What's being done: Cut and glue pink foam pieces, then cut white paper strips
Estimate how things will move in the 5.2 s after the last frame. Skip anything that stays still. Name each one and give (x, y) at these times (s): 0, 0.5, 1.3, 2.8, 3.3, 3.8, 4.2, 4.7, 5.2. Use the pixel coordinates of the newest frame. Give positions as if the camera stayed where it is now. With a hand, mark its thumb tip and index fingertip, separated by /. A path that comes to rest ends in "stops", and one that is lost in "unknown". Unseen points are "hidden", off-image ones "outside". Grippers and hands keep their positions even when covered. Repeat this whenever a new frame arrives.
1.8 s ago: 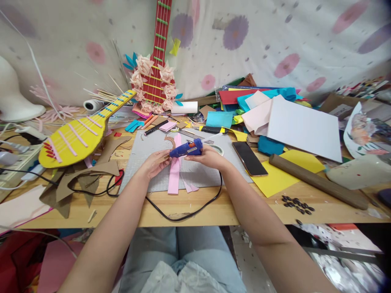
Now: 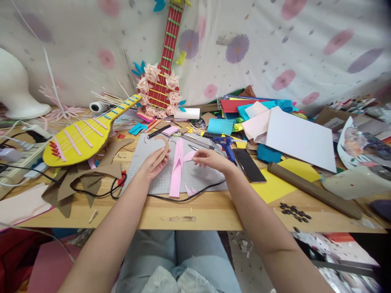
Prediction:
curved cardboard piece with a pink face: (165, 140) (167, 142) (174, 155) (202, 125) (176, 139) (165, 142) (167, 144) (167, 147) (165, 153)
pink foam sheet: (177, 167) (177, 167) (177, 167) (172, 152) (160, 161) (157, 163) (168, 162) stops
left hand: (164, 150)/(168, 148) (167, 151)/(172, 146) (176, 155)/(170, 147) (171, 145)/(170, 150) (161, 149)/(160, 154) (144, 149)/(142, 152) (167, 161)/(170, 158) (163, 164)/(163, 147) (157, 165)/(149, 140)
right hand: (192, 159)/(195, 161) (173, 144)/(172, 148) (188, 135)/(183, 142) (202, 136)/(202, 137) (179, 150)/(180, 151) (173, 153)/(176, 154) (176, 146)/(178, 148) (173, 148)/(173, 147) (171, 151)/(172, 149)

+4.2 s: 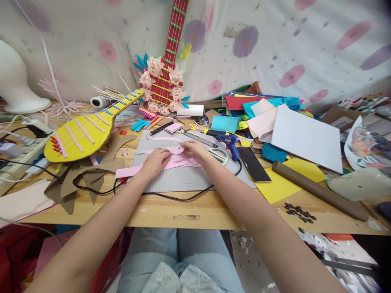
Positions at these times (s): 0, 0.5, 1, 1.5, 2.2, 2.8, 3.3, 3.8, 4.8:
curved cardboard piece with a pink face: (170, 142) (169, 143) (165, 148) (164, 148) (165, 149) (165, 149) (174, 152) stops
left hand: (171, 158)/(173, 156) (166, 162)/(166, 144) (160, 162)/(152, 137) (158, 167)/(156, 140) (158, 168)/(156, 140) (159, 168)/(164, 154) (158, 168)/(163, 156) (173, 156)/(179, 150) (171, 161)/(173, 152)
right hand: (180, 144)/(182, 145) (177, 146)/(177, 145) (174, 148)/(176, 147) (174, 147)/(176, 147) (178, 149)/(178, 149) (177, 148)/(177, 149) (180, 146)/(177, 143) (176, 155)/(175, 153) (176, 159)/(176, 151)

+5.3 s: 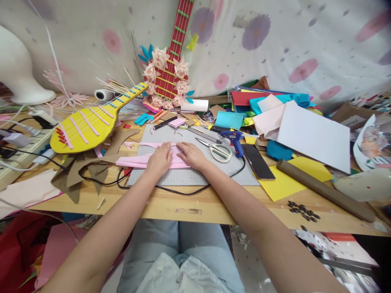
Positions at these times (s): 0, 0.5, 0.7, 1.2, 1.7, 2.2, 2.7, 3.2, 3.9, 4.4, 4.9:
white-handled scissors: (216, 149) (216, 149) (216, 149) (216, 149) (213, 147) (212, 151) (216, 159) (210, 157) (204, 157) (199, 155) (195, 154)
left hand: (172, 152)/(171, 143) (172, 155)/(171, 144) (172, 155)/(172, 143) (169, 141)/(172, 135) (173, 154)/(176, 144) (174, 157)/(176, 147) (175, 160)/(176, 147) (175, 159)/(175, 145) (175, 161)/(175, 144) stops
right hand: (177, 155)/(176, 144) (177, 155)/(176, 143) (182, 146)/(181, 138) (196, 142)/(195, 144) (217, 152)/(217, 146) (214, 160)/(215, 154) (214, 161)/(218, 167) (207, 158)/(215, 165) (204, 161)/(209, 163) (199, 159)/(203, 162) (194, 159)/(200, 160)

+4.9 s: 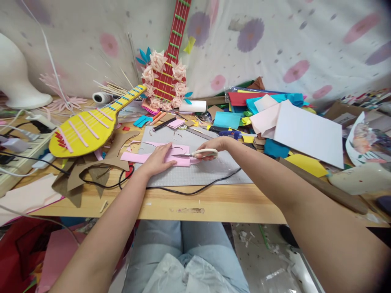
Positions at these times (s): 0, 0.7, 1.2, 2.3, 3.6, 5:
curved cardboard piece with a pink face: (178, 147) (178, 147) (178, 147) (178, 147) (178, 147) (167, 142)
pink foam sheet: (178, 153) (177, 151) (173, 151) (165, 152) (163, 150) (163, 148)
white-handled scissors: (196, 154) (190, 154) (187, 152) (179, 154) (175, 154) (175, 150)
left hand: (176, 162)/(173, 144) (175, 163)/(173, 143) (166, 156)/(166, 135) (154, 160)/(150, 146) (154, 160)/(147, 142) (154, 160)/(157, 142)
right hand: (196, 159)/(201, 160) (188, 159)/(193, 161) (184, 158)/(192, 160) (176, 159)/(186, 161) (173, 161)/(181, 161) (173, 155)/(182, 156)

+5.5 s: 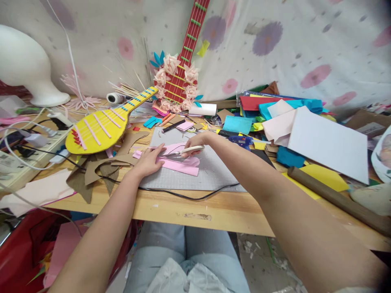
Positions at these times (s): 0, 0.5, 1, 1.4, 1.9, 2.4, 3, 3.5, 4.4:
pink foam sheet: (172, 151) (172, 150) hidden hidden hidden hidden (188, 145) (192, 150) (196, 158)
long pink foam strip: (172, 164) (172, 164) (172, 164) (161, 153) (145, 137) stops
white-handled scissors: (183, 152) (183, 152) (205, 148) (207, 150) (212, 147) (210, 147) (214, 152) (212, 146) (219, 144)
small pink foam petal: (191, 161) (191, 161) (191, 161) (191, 161) (193, 154) (171, 153) (141, 152) stops
left hand: (163, 161)/(166, 144) (163, 161)/(165, 143) (164, 159)/(160, 138) (158, 149)/(156, 150) (185, 147)/(181, 141) unknown
right hand: (182, 160)/(189, 159) (184, 159)/(190, 158) (198, 150)/(205, 153) (203, 152)/(210, 154) (207, 148)/(212, 153) (206, 148)/(210, 152) (217, 153)/(210, 160) (205, 152)/(208, 154) (209, 147)/(211, 147)

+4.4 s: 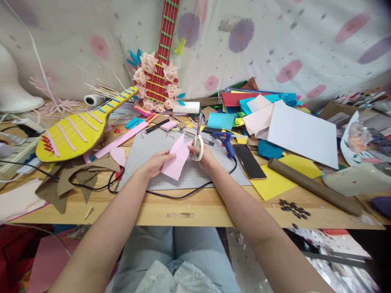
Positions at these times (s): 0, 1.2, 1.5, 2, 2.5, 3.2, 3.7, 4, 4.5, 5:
pink foam sheet: (177, 158) (167, 130) (166, 128) (167, 135) (170, 141) (174, 169) (168, 155) (170, 158) (171, 161) (171, 161)
white-handled scissors: (198, 142) (192, 148) (193, 155) (197, 152) (208, 140) (186, 144) (194, 152) (189, 154) stops
left hand: (178, 157)/(179, 155) (169, 146)/(165, 142) (163, 143)/(159, 137) (163, 145)/(158, 135) (154, 138)/(154, 139) (175, 155)/(171, 143) (164, 144)/(163, 142) (165, 146)/(166, 143) (168, 148)/(169, 145) (169, 148)/(169, 145)
right hand: (188, 146)/(192, 145) (187, 154)/(193, 153) (192, 163)/(198, 160) (194, 158)/(200, 158) (202, 140)/(206, 145) (177, 155)/(183, 149) (189, 160)/(194, 159) (187, 162)/(194, 164) stops

